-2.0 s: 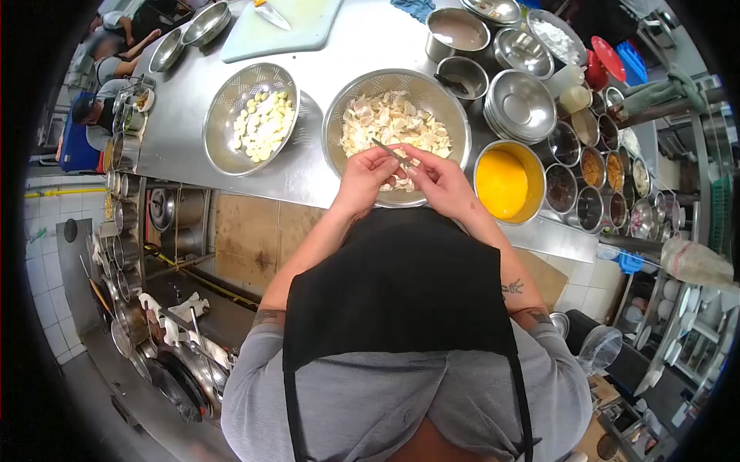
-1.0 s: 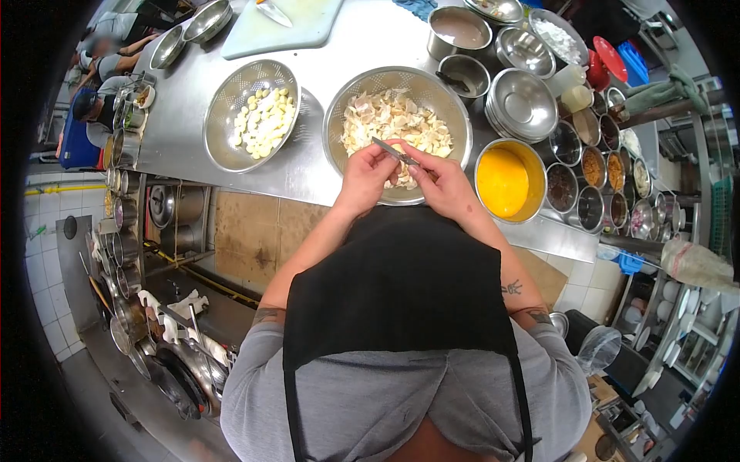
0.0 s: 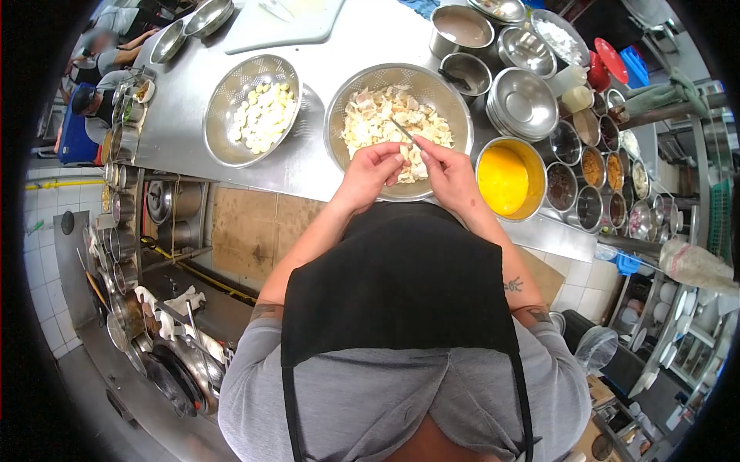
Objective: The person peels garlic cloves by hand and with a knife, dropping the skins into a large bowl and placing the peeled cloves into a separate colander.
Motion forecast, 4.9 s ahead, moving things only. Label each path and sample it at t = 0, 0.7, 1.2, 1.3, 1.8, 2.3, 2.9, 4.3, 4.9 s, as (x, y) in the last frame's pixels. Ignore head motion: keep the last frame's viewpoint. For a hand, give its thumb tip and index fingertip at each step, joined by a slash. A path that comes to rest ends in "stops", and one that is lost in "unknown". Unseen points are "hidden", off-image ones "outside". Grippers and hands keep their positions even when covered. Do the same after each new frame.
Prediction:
left hand: (400, 157)/(408, 150) (399, 153)/(403, 142) (396, 148)/(401, 137) (395, 148)/(401, 135) (395, 150)/(404, 139) (393, 146)/(401, 137) (400, 153)/(407, 150) (405, 163)/(406, 150) (394, 149)/(396, 139)
right hand: (425, 155)/(418, 139) (416, 163)/(409, 139) (418, 159)/(409, 143) (417, 159)/(407, 144) (425, 154)/(417, 139) (427, 155)/(422, 141) (414, 165)/(408, 144) (424, 155)/(415, 148) (421, 158)/(417, 137)

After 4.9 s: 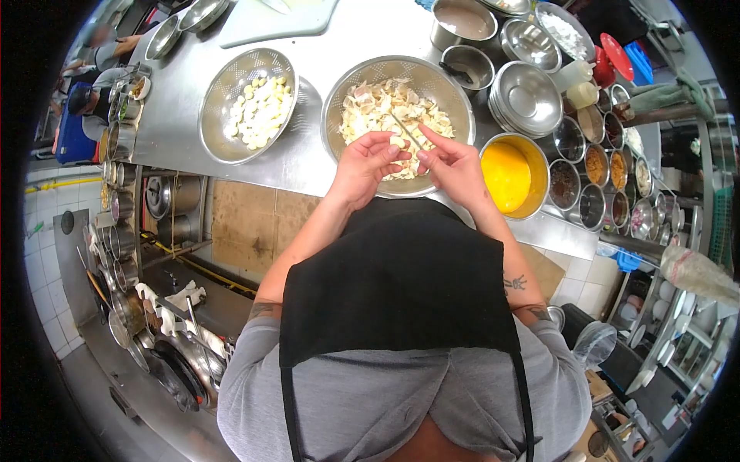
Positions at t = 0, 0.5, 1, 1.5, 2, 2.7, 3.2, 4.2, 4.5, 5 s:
small paring knife with orange handle: (417, 144) (406, 151) (411, 147) (425, 142) (436, 137) (433, 137) (432, 139) (428, 143) (431, 146) (409, 150)
left hand: (393, 147)/(395, 136) (394, 149)/(397, 139) (390, 148)/(399, 137) (316, 109)/(316, 100) (317, 103)/(315, 95) (379, 159)/(383, 155) (379, 153)/(383, 148) (391, 163)/(395, 153) (397, 150)/(401, 141) (396, 149)/(404, 140)
right hand: (421, 156)/(417, 133) (412, 162)/(405, 143) (420, 157)/(407, 147) (429, 149)/(421, 164) (434, 144)/(431, 129) (433, 141)/(428, 128) (431, 145)/(426, 131) (424, 148)/(420, 136) (431, 152)/(429, 141) (411, 155)/(406, 142)

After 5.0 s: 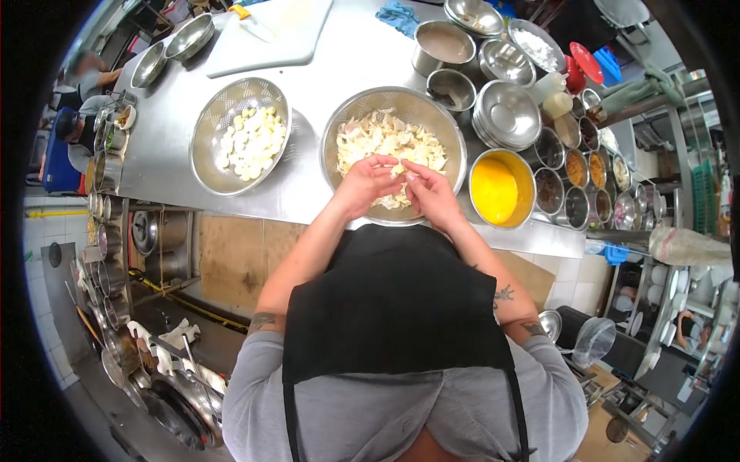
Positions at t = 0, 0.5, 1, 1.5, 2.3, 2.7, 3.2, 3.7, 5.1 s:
small paring knife with orange handle: (406, 173) (399, 177) (398, 178) (398, 178) (398, 170) (409, 158) (417, 163) (396, 169) (395, 174)
left hand: (394, 172)/(399, 164) (393, 180)/(396, 172) (396, 184)/(400, 182) (399, 188)/(399, 186) (396, 183)/(401, 173) (390, 190)/(397, 174) (394, 180)/(395, 166) (383, 167)/(391, 154) (386, 177)/(390, 158)
right hand: (408, 177)/(402, 165) (403, 187)/(401, 165) (401, 186)/(401, 174) (400, 185)/(400, 183) (404, 171)/(400, 182) (409, 163)/(403, 163) (412, 165)/(416, 150) (402, 179)/(396, 160) (403, 181)/(395, 171)

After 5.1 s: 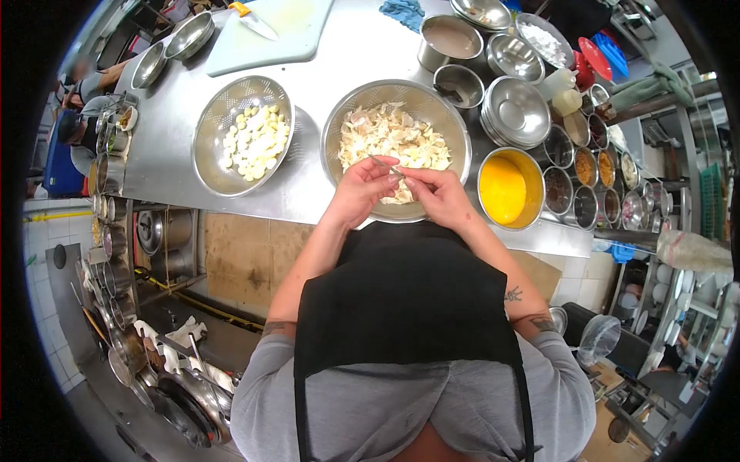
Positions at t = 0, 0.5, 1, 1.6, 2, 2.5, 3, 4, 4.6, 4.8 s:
small paring knife with orange handle: (401, 176) (409, 169) (411, 165) (405, 168) (405, 168) (411, 168) (415, 177) (418, 168) (403, 175) (403, 172)
right hand: (410, 183)/(402, 172) (411, 179)/(405, 160) (415, 174)/(406, 163) (409, 179)/(404, 155) (411, 176)/(403, 168) (416, 171)/(405, 169) (422, 170)/(409, 172) (421, 178)/(421, 162) (409, 188)/(401, 170) (411, 184)/(405, 168)

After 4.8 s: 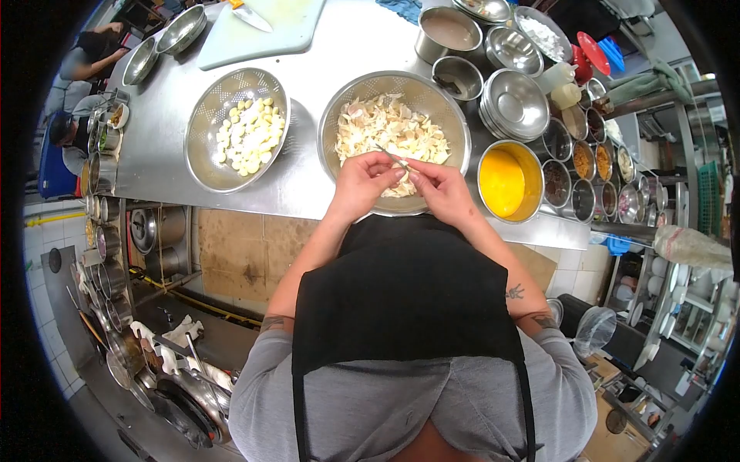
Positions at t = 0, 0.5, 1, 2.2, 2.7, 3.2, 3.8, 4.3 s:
small paring knife with orange handle: (404, 165) (415, 160) (404, 162) (416, 156) (405, 159) (419, 155) (404, 163) (424, 153)
garlic clove: (399, 165) (393, 159) (398, 160) (396, 155) (396, 156) (394, 152) (394, 152) (388, 145)
left hand: (399, 172)/(400, 165) (389, 164)/(392, 151) (394, 167)/(396, 156) (391, 162)/(393, 148) (393, 166)/(394, 151) (384, 159)/(390, 144) (390, 163)/(390, 145) (379, 153)/(384, 138)
right hand: (412, 177)/(405, 161) (418, 167)/(412, 149) (410, 173)/(403, 157) (418, 166)/(416, 144) (414, 171)/(408, 151) (418, 166)/(414, 146) (410, 175)/(407, 154) (426, 159)/(418, 145)

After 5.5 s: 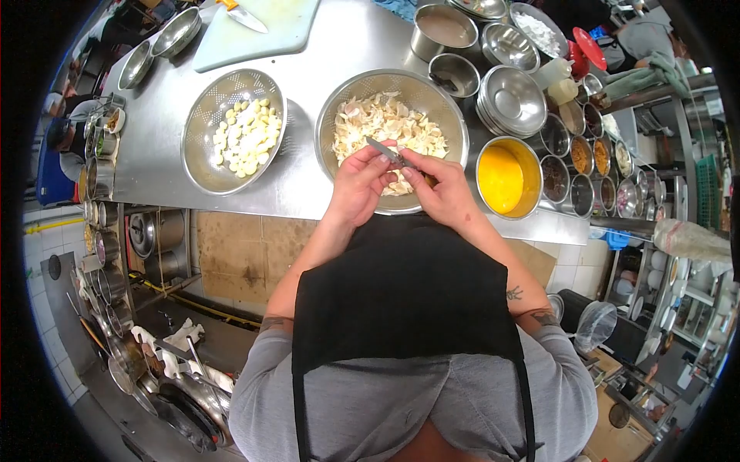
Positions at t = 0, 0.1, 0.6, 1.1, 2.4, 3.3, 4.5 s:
small paring knife with orange handle: (400, 161) (399, 162) (398, 163) (412, 152) (416, 152) (418, 158) (407, 157)
garlic clove: (391, 150) (391, 150) (391, 151) (392, 153) (317, 130) hidden hidden
left hand: (383, 156)/(393, 143) (383, 156)/(392, 144) (381, 155)/(391, 141) (383, 157)/(393, 144) (319, 138)/(317, 123) (364, 173)/(376, 166) (394, 150)/(400, 146)
right hand: (409, 174)/(404, 151) (409, 175)/(403, 153) (407, 175)/(401, 153) (414, 164)/(410, 144) (422, 160)/(411, 153) (418, 162)/(412, 162) (402, 162)/(402, 152)

